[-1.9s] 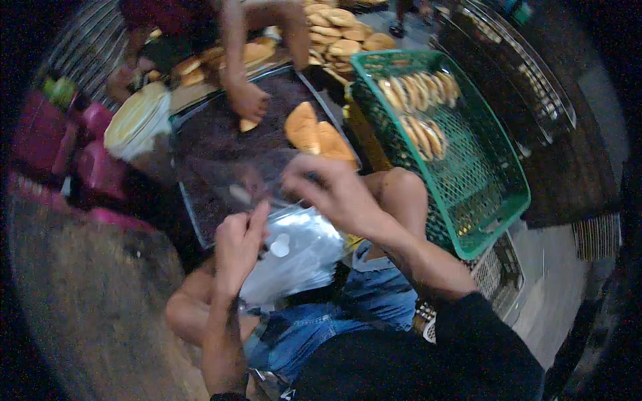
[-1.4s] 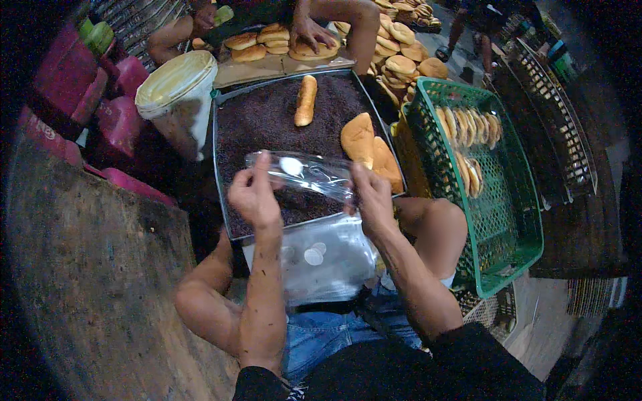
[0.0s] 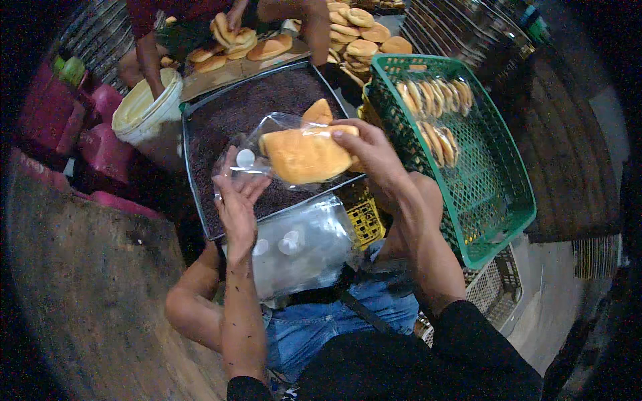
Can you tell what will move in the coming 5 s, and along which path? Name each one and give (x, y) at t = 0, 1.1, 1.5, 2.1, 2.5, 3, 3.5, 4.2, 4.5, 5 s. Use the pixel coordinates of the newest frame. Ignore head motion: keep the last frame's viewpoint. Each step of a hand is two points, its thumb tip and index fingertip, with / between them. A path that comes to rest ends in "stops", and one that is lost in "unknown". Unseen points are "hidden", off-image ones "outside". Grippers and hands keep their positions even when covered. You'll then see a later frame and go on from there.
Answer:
golden filled bun: (306, 154) (240, 153) (438, 98) (473, 136) hidden hidden hidden hidden hidden hidden
clear plastic bag: (281, 153) (240, 156) (438, 98) (473, 136) hidden hidden hidden hidden hidden hidden
golden filled bun: hidden hidden hidden (262, 107) (262, 107) (268, 105) (294, 160) (340, 142) (349, 154) (331, 157)
clear plastic bag: hidden hidden hidden (313, 212) (304, 170) (193, 174) (226, 177) (241, 136) (247, 166) (231, 173)
left hand: (211, 173)/(236, 154) (207, 176)/(237, 159) (271, 136)/(330, 141) (316, 229)/(310, 243) (256, 172)/(271, 174) (154, 201)/(173, 196) (171, 200)/(188, 189) (196, 175)/(221, 177) (175, 174)/(198, 189) (164, 194)/(190, 199)
right hand: (329, 135)/(329, 125) (286, 170)/(295, 163) (440, 118)/(447, 89) (337, 213)/(347, 188) (342, 182)/(338, 187) (260, 124)/(286, 111) (310, 164)/(316, 152) (373, 122)/(363, 111) (379, 124)/(363, 115) (369, 123)/(354, 114)

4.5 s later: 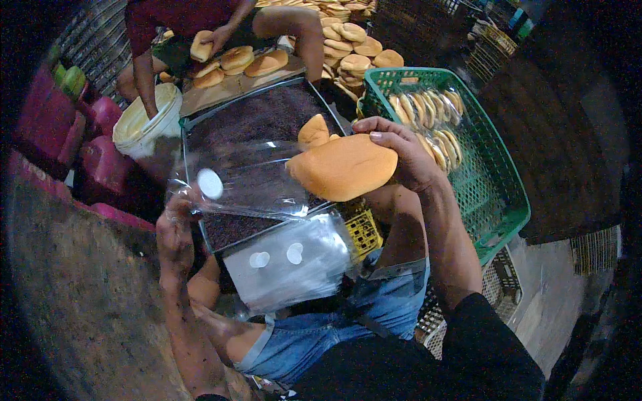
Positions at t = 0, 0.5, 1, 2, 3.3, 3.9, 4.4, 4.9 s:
golden filled bun: (343, 167) (327, 170) (322, 185) (457, 121) hidden hidden hidden hidden
clear plastic bag: (246, 180) (231, 187) (251, 183) (455, 122) hidden hidden hidden hidden
golden filled bun: hidden hidden hidden (266, 117) (266, 117) (267, 117) (277, 163) (332, 139)
clear plastic bag: hidden hidden hidden hidden (263, 172) (194, 197) (250, 169) (336, 141)
left hand: (176, 188)/(199, 203) (166, 207)/(191, 212) (189, 202)/(210, 191) (327, 262)/(301, 263) (239, 170)/(253, 169) (159, 221)/(176, 205) (219, 182)/(235, 165) (295, 151)/(300, 146)
right hand: (371, 138)/(355, 129) (361, 137)/(347, 129) (355, 154)/(340, 145) (462, 137)/(466, 123) (316, 192)/(315, 191) (274, 124)/(287, 117) (312, 150)/(310, 132) (341, 180)/(323, 146)

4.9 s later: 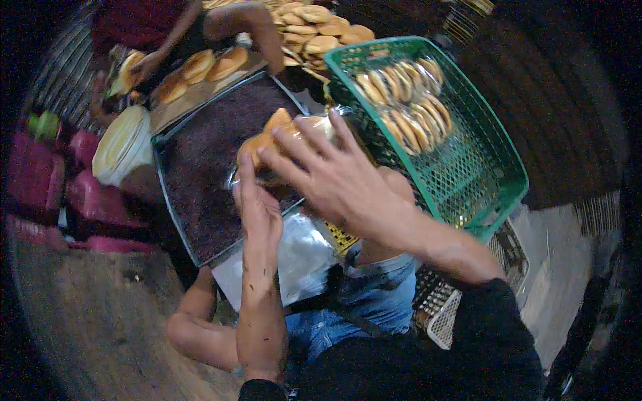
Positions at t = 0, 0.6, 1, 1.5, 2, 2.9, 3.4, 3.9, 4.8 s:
golden filled bun: (276, 145) (451, 113) (444, 107) hidden hidden hidden hidden hidden hidden
clear plastic bag: (276, 148) (451, 113) (444, 107) hidden hidden hidden hidden hidden hidden
golden filled bun: hidden (216, 122) (216, 122) (216, 122) (217, 126) (272, 153) (287, 147) (249, 188) (471, 91)
clear plastic bag: hidden (260, 233) (259, 235) (272, 164) (177, 196) (192, 178) (206, 186) (241, 181) (471, 90)
left hand: (255, 157)/(265, 148) (283, 265)/(266, 280) (282, 266)/(274, 278) (222, 194)/(250, 189) (142, 212)/(151, 209) (140, 216)/(154, 193) (163, 221)/(190, 214) (240, 199)/(228, 183) (290, 254)/(276, 273)
right hand: (303, 181)/(273, 152) (445, 101)/(453, 100) (348, 123)/(353, 100) (308, 204)/(306, 194) (222, 120)/(214, 112) (289, 115)/(288, 91) (312, 106)/(306, 98) (278, 163)/(276, 152) (474, 106)/(484, 95)

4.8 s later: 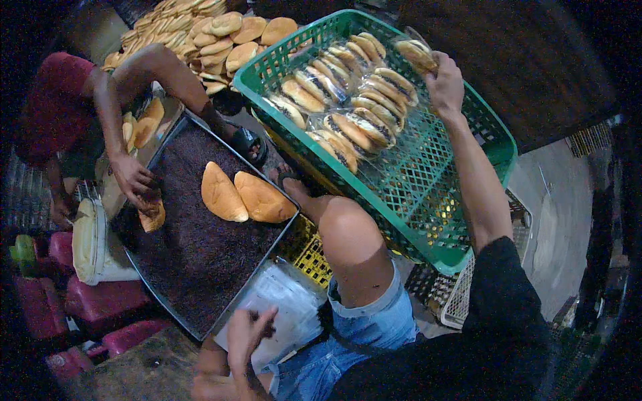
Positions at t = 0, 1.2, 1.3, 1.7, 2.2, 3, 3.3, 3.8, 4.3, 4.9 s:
golden filled bun: (151, 212) (151, 212) (151, 212) (196, 238) (218, 256) (188, 249) (397, 173) (391, 194) stops
clear plastic bag: hidden (151, 288) (150, 290) (158, 280) (184, 269) (186, 241) (396, 171) (391, 194) stops
golden filled bun: hidden hidden hidden hidden hidden hidden hidden (134, 254) (134, 254) (156, 184)
clear plastic bag: hidden hidden hidden hidden hidden hidden hidden (225, 301) (203, 257) (156, 305)
left hand: (274, 309)/(269, 328) (134, 321)/(146, 313) (138, 327)/(148, 316) (141, 323)/(157, 314) (146, 314)/(149, 280) (179, 286)/(195, 250) (291, 304)/(271, 314) (284, 296)/(274, 302) (169, 278)/(180, 268) (146, 337)/(151, 311)
right hand: (425, 71)/(434, 54) (164, 228)/(173, 195) (170, 218)/(176, 181) (216, 206)/(216, 190) (237, 206)/(233, 175) (231, 252)/(205, 214) (416, 180)/(414, 143) (244, 301)/(239, 286) (227, 264)/(230, 256) (172, 196)/(178, 176)

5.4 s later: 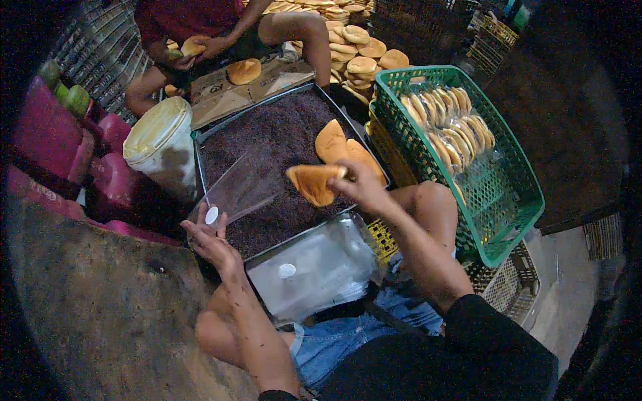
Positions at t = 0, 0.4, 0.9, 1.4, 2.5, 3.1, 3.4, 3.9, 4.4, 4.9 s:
golden filled bun: (316, 183) (325, 165) (379, 140) (468, 196) (468, 196) (468, 196) (468, 196) (468, 196) (468, 196) hidden
clear plastic bag: (239, 190) (307, 167) (371, 145) (468, 196) (468, 196) (468, 196) (468, 196) (468, 196) (468, 196) hidden
golden filled bun: (331, 142) (331, 142) (331, 142) (331, 142) (334, 134) (341, 173) (286, 170) (489, 140) (494, 195) hidden
clear plastic bag: hidden hidden hidden (318, 249) (242, 194) (307, 174) (280, 172) (489, 140) (494, 195) hidden
clear plastic bag: hidden hidden hidden hidden hidden hidden hidden hidden (336, 216) (280, 186)
left hand: (181, 226)/(200, 211) (261, 192)/(256, 174) (348, 148)/(339, 143) (337, 260)/(320, 279) (201, 229)/(229, 214) (239, 192)/(258, 169) (248, 195)/(265, 182) (353, 228)/(337, 233) (359, 239)/(346, 249) (235, 188)/(244, 193)
right hand: (330, 185)/(331, 174) (358, 157)/(347, 135) (404, 178)/(401, 142) (452, 156)/(461, 137) (339, 149)/(350, 141) (380, 161)/(369, 132) (329, 190)/(333, 151) (493, 162)/(502, 136) (364, 227)/(367, 211) (316, 173)/(316, 179)

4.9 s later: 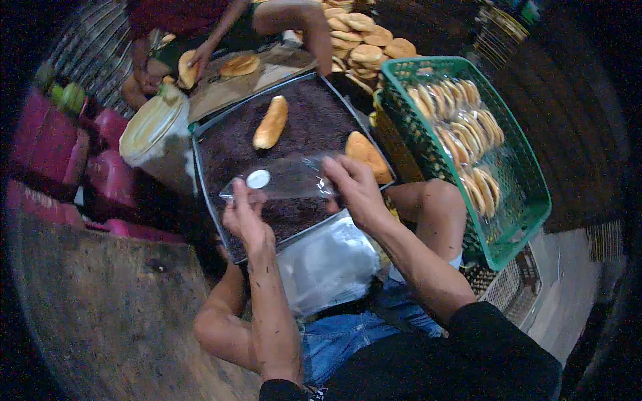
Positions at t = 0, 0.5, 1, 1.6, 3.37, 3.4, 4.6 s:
golden filled bun: (271, 122) (282, 124) (347, 172) (287, 176) hidden hidden hidden
clear plastic bag: (283, 180) (221, 192) (249, 195) (284, 178) hidden hidden hidden
golden filled bun: hidden hidden hidden (275, 116) (275, 116) (275, 116) (371, 170)
clear plastic bag: hidden hidden hidden hidden (259, 179) (245, 181) (318, 174)
left hand: (236, 183)/(246, 187) (185, 231)/(201, 225) (181, 220)/(207, 222) (250, 203)/(261, 183) (201, 192)/(214, 196) (190, 197)/(204, 200) (241, 195)/(255, 174)
right hand: (321, 168)/(321, 174) (289, 127)/(306, 120) (371, 162)/(377, 140) (337, 205)/(341, 175) (310, 169)/(316, 167) (302, 158)/(309, 152) (378, 156)/(369, 141)

